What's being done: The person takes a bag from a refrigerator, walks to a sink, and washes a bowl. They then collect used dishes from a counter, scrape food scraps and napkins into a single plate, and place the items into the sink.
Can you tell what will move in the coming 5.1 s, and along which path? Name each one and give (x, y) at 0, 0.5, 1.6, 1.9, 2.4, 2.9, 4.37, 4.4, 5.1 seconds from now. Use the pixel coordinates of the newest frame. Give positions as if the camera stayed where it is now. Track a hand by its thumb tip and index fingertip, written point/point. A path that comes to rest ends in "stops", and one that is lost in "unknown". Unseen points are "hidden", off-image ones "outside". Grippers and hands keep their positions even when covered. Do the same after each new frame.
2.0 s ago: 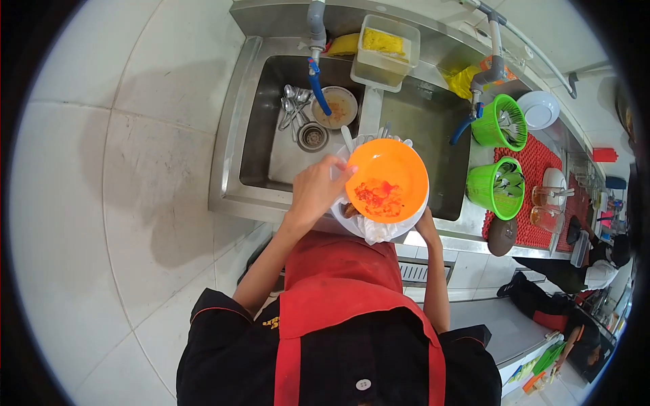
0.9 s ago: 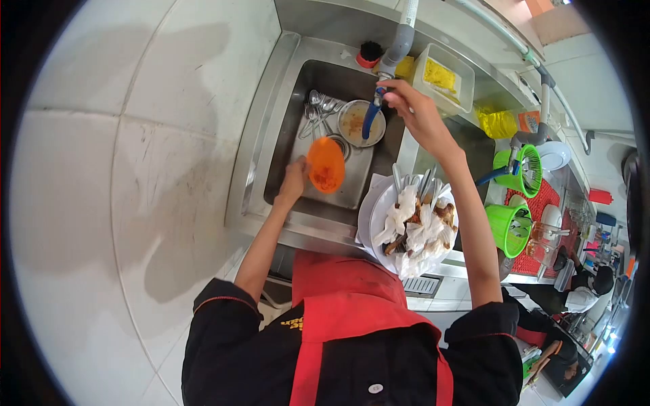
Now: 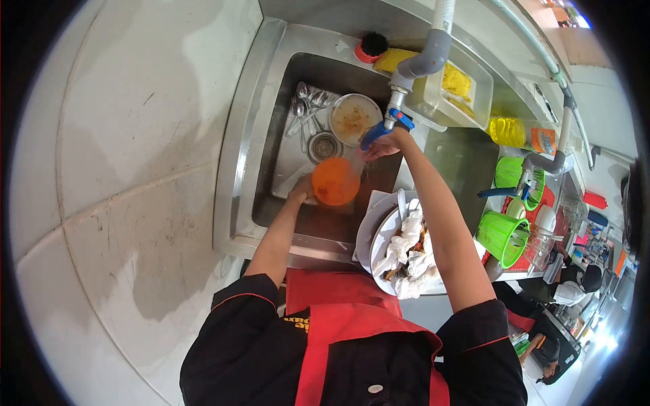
orange plastic bowl: (335, 181) (343, 193) (371, 214) (371, 214) (371, 214) hidden hidden hidden hidden
white plate with food scraps and napkins: (410, 247) (410, 247) (415, 247) (416, 248) (419, 252) (385, 259) (290, 285) stops
round pale gray plate: hidden hidden hidden hidden hidden (443, 251) (329, 192) (329, 191) (341, 248)
bunch of metal spoons: (433, 208) (433, 208) (433, 208) (433, 208) (436, 209) (376, 242) (249, 289) (248, 290) (245, 295)
bunch of metal forks: (402, 204) (402, 204) (402, 204) (402, 204) (397, 211) (328, 273) (238, 302) stops
left hand: (322, 185)/(319, 178) (320, 186)/(329, 180) (393, 229)/(379, 226) (394, 232)/(378, 228) (388, 234)/(380, 231) (333, 296)/(348, 265) (258, 339)/(264, 311) stops
right hand: (359, 147)/(357, 149) (401, 150)/(417, 145) (449, 271)/(454, 265) (449, 271)/(454, 266) (459, 274)/(462, 265) (469, 252)/(472, 242) (358, 158)/(347, 148) (360, 157)/(352, 148) (362, 139)/(356, 153)

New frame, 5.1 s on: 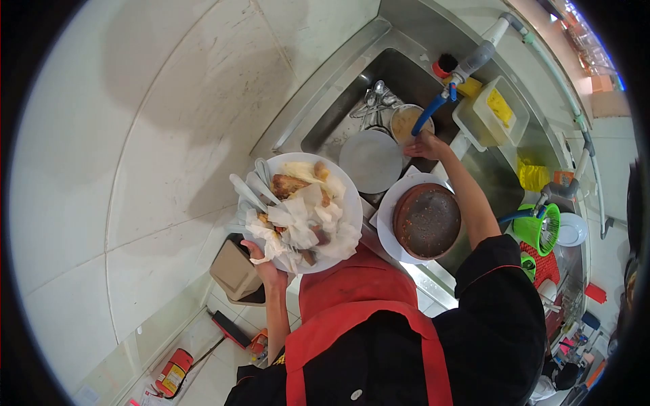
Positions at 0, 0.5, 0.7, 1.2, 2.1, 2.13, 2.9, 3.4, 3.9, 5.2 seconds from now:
stack of brown clay dishes: (427, 220) (426, 219) (423, 219) (416, 222) (488, 192) (502, 184) (586, 74) stops
round white plate: (414, 218) (414, 218) (414, 218) (414, 218) (414, 218) (414, 218) (414, 218) (412, 221) (396, 137) (365, 165)
right hand: (413, 131)/(404, 143) (457, 214)/(455, 213) (453, 222)/(450, 221) (450, 231)/(448, 223) (516, 226)/(506, 217) (530, 219)/(519, 212) (580, 116)/(574, 108) (452, 207)/(456, 204) (441, 132)/(446, 127) (419, 142)/(416, 147)

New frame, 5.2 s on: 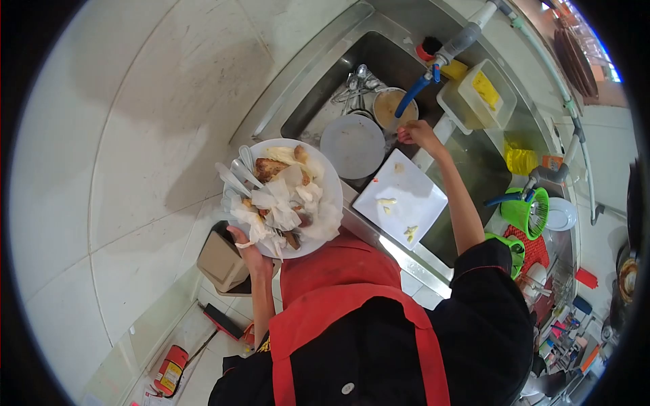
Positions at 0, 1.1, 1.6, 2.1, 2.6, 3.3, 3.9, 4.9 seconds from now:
white plate with food scraps and napkins: (283, 198) (323, 184) (321, 176) (274, 194) (267, 206) (286, 202) (302, 199) (316, 235)
square white plate: (400, 199) (385, 197) (347, 179) (356, 133) (348, 144) (352, 148) stops
blue faucet handle: (436, 73) (436, 73) (436, 73) (436, 73) (436, 73) (436, 73) (436, 73) (419, 74)
bunch of metal spoons: (245, 171) (285, 153) (285, 145) (234, 173) (228, 184) (248, 177) (266, 171) (281, 200)
bunch of metal forks: (232, 180) (261, 184) (264, 178) (222, 208) (219, 195) (233, 199) (245, 202) (257, 228)
left hand: (229, 229)/(243, 212) (263, 199)/(288, 188) (266, 190)/(294, 181) (227, 220)/(244, 204) (221, 239)/(233, 220) unknown
right hand: (403, 124)/(400, 129) (465, 217)/(472, 206) (453, 190)/(458, 180) (397, 141)/(398, 128) (380, 134)/(378, 132) (397, 101)/(381, 116) (367, 122)/(360, 123) (405, 58)/(406, 81)

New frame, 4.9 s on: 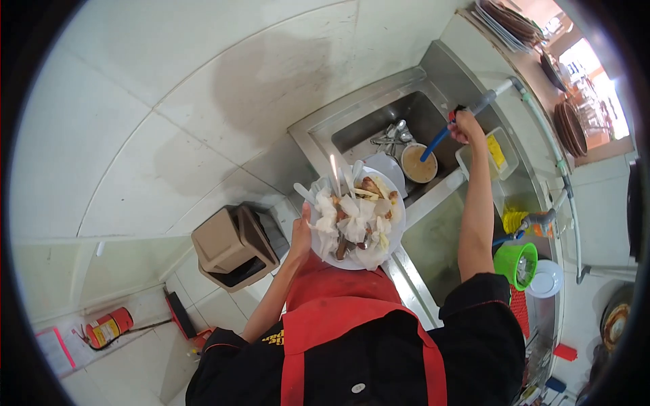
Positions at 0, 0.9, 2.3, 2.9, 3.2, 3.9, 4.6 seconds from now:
white plate with food scraps and napkins: (354, 217) (357, 229) (361, 218) (360, 208) (364, 207) (363, 206) (346, 199)
bunch of metal spoons: (338, 177) (351, 194) (364, 204) (378, 199) (375, 187) (376, 177) (402, 140)
bunch of metal forks: (306, 194) (312, 195) (326, 195) (322, 187) (326, 183) (325, 182) (303, 182)
left hand: (305, 205)/(323, 215) (309, 205)/(323, 230) (320, 195)/(329, 221) (314, 189)/(332, 210) (316, 188)/(335, 207) (317, 188)/(334, 206) (296, 191)/(314, 201)
right hand: (450, 112)/(446, 127) (356, 184)/(354, 185) (381, 188)/(376, 187) (406, 169)/(394, 167) (404, 161)/(392, 158) (414, 160)/(395, 157) (400, 156)/(399, 155)

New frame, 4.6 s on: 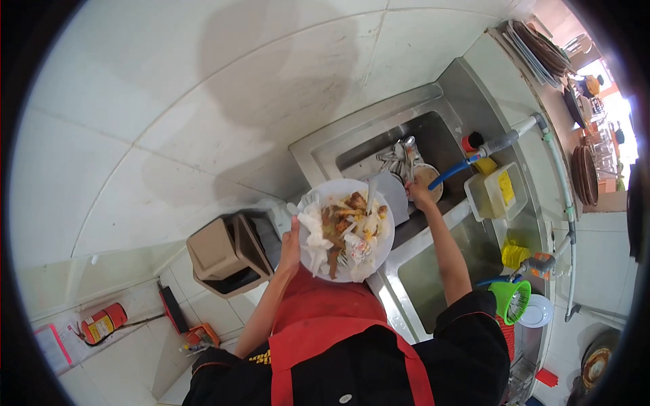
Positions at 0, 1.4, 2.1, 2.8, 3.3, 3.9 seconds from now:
white plate with food scraps and napkins: (344, 230) (360, 232) (354, 235) (356, 229) (357, 219) (348, 214)
bunch of metal spoons: (409, 162) (389, 153) (389, 153) hidden hidden hidden
bunch of metal forks: (301, 208) (340, 198) (331, 216) (341, 225) (373, 215) (403, 163)
left hand: (292, 220)/(311, 228) (317, 200)/(333, 222) (313, 204)/(327, 224) (313, 198)/(330, 219) (312, 191)/(331, 210) (299, 195)/(316, 206)
right hand: (406, 179)/(405, 178) (361, 213)/(342, 203) (339, 211)/(337, 208) (364, 205)/(355, 201) (404, 193)/(377, 182) (436, 182)/(430, 176)

